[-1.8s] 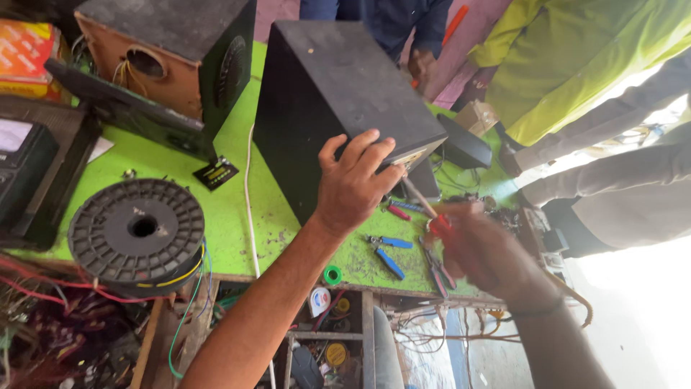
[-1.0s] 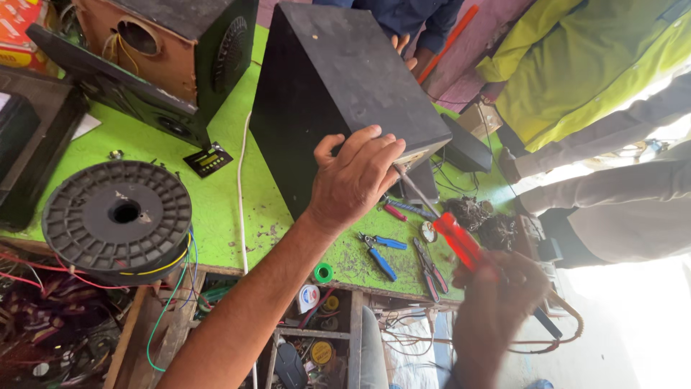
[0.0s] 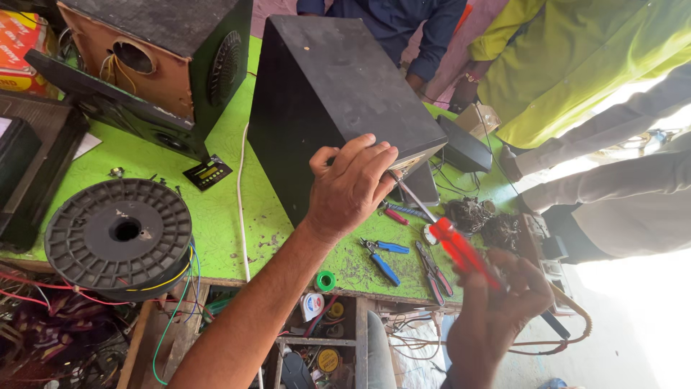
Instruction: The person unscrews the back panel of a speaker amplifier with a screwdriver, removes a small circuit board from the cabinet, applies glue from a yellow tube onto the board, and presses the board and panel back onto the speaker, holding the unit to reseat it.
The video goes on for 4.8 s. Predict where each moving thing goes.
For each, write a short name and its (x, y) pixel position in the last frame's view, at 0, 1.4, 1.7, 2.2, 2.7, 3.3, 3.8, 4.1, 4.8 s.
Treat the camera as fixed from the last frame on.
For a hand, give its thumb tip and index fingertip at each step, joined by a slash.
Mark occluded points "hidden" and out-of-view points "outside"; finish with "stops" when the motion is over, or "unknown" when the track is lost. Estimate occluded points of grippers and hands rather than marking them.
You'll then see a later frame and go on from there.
red-handled screwdriver: (444, 231) (436, 232) (440, 227) (426, 290) (427, 326) (408, 320) (434, 269) (420, 250) (423, 239)
white and blue tape measure: (312, 306) (312, 306) (312, 306) (314, 304) (317, 312) (369, 55) (360, 65) (360, 65) hidden
left hand: (397, 174)/(391, 152) (393, 174)/(393, 159) (396, 181)/(398, 154) (326, 322)/(313, 321) (314, 324)/(323, 286) (382, 72)/(367, 35) (435, 217)/(440, 212) (397, 195)/(404, 197) (398, 190)/(403, 182)
right hand: (480, 277)/(518, 262) (459, 220)/(444, 233) (448, 239)/(453, 227) (432, 303)/(420, 293) (430, 353)/(433, 324) (413, 350)/(415, 319) (438, 306)/(445, 282) (424, 274)/(433, 252) (426, 269)/(435, 245)

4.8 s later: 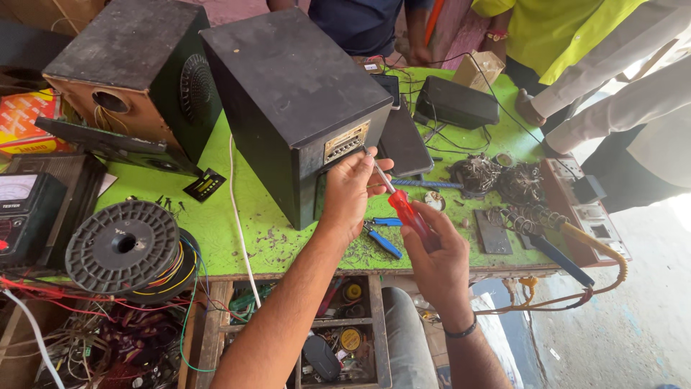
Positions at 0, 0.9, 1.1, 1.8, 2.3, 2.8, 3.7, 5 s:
red-handled screwdriver: (398, 201) (406, 193) (408, 188) (402, 187) (404, 187) (412, 180) (404, 184) (464, 245)
left hand: (369, 157)/(378, 149) (391, 156)/(394, 160) (390, 154)/(395, 156) (388, 157)/(393, 156) (400, 160)/(399, 154) (323, 154)/(301, 104) (323, 157)/(303, 114) (232, 188)/(211, 176)
right hand: (406, 230)/(413, 205) (438, 224)/(443, 206) (450, 214)/(444, 215) (434, 218)/(441, 205) (425, 211)/(440, 198) (426, 181)/(432, 186) (399, 191)/(413, 182) (453, 239)/(464, 215)

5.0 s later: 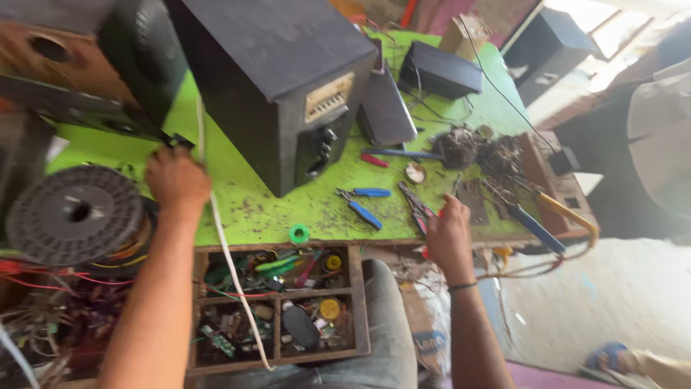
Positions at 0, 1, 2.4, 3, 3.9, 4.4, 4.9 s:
red-handled screwdriver: (444, 214) (429, 187) stops
small black faceplate panel: (178, 143) (184, 150) (324, 97) (324, 98) (318, 99) (318, 102) (293, 124)
left hand: (204, 154)/(180, 140) (191, 138)/(185, 135) (310, 112)/(296, 77) (310, 115)/(295, 77) (308, 110)/(295, 78) (308, 108)/(293, 84) (274, 127)/(256, 103)
right hand: (433, 209)/(445, 185) (415, 194)/(432, 178) (338, 93)/(340, 89) (335, 90)/(346, 91) (329, 103)/(341, 86) (335, 106)/(348, 78) (310, 123)/(327, 111)

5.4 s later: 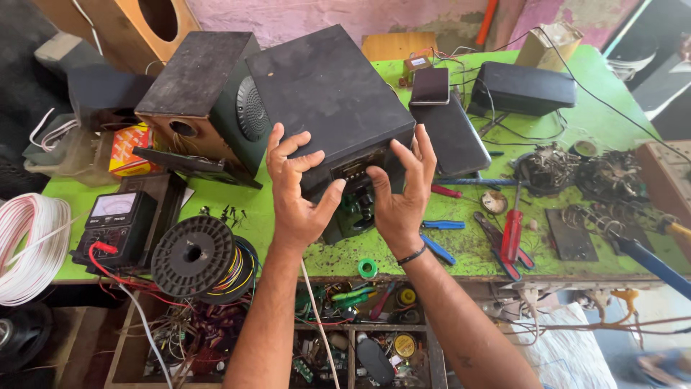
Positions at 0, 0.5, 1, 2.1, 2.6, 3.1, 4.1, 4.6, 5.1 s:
small black faceplate panel: (357, 169) (442, 177) (421, 210) (421, 211) (421, 211) (422, 204) (416, 236) stops
yellow glue tube: hidden hidden hidden (406, 336) (452, 324) (444, 249) (523, 266) hidden hidden
left hand: (338, 182)/(319, 159) outside outside (321, 355)/(314, 326) (406, 349)/(402, 332) (427, 223)/(432, 204) (427, 236)/(424, 229) (432, 249)/(426, 245) (434, 240)/(427, 243)
right hand: (368, 167)/(392, 146) (451, 196)/(462, 196) (428, 213)/(426, 205) (426, 335)/(428, 324) (462, 328)/(455, 303) (447, 255)/(454, 234) (453, 242)/(450, 233) unknown

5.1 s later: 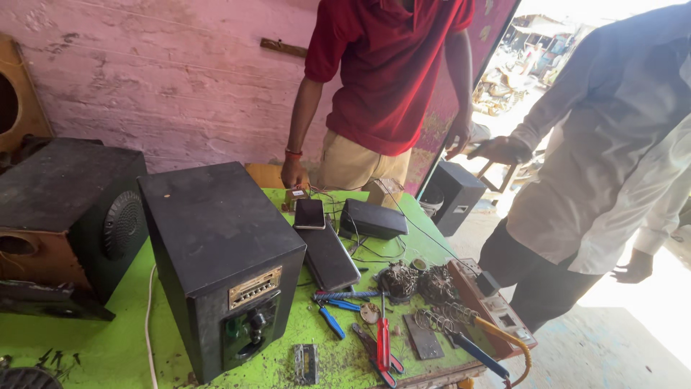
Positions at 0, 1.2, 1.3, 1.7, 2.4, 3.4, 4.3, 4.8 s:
yellow glue tube: hidden (362, 354) (360, 338) (340, 331) (339, 332) (347, 335) (367, 339) (356, 342)
left hand: (323, 367)/(316, 373) outside outside outside outside stops

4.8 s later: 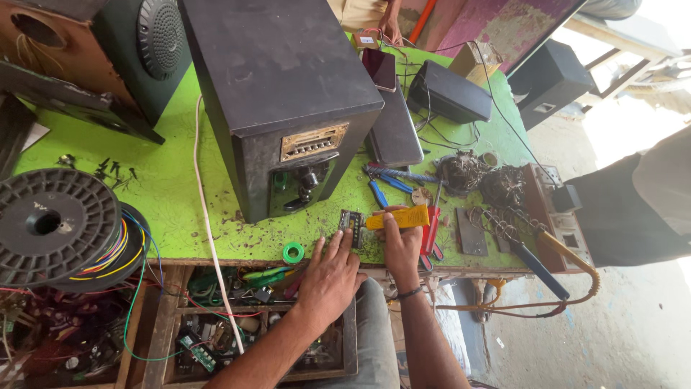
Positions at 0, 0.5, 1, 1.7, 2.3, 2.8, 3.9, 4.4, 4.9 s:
yellow glue tube: (398, 218) (397, 223) (391, 226) (384, 225) (377, 221) (378, 218) (382, 216) stops
left hand: (365, 274)/(351, 256) (364, 278)/(351, 259) (357, 290)/(340, 277) (353, 289)/(339, 271) (354, 290)/(338, 275) (354, 286)/(339, 268) (353, 283)/(338, 274) (358, 278)/(345, 268) (358, 279)/(345, 268)
right hand: (390, 215)/(383, 213) (388, 223)/(381, 218) (382, 225)/(377, 221) (374, 224)/(369, 219) (367, 221)/(363, 217) (367, 216)/(363, 212) (372, 213)/(369, 207) stops

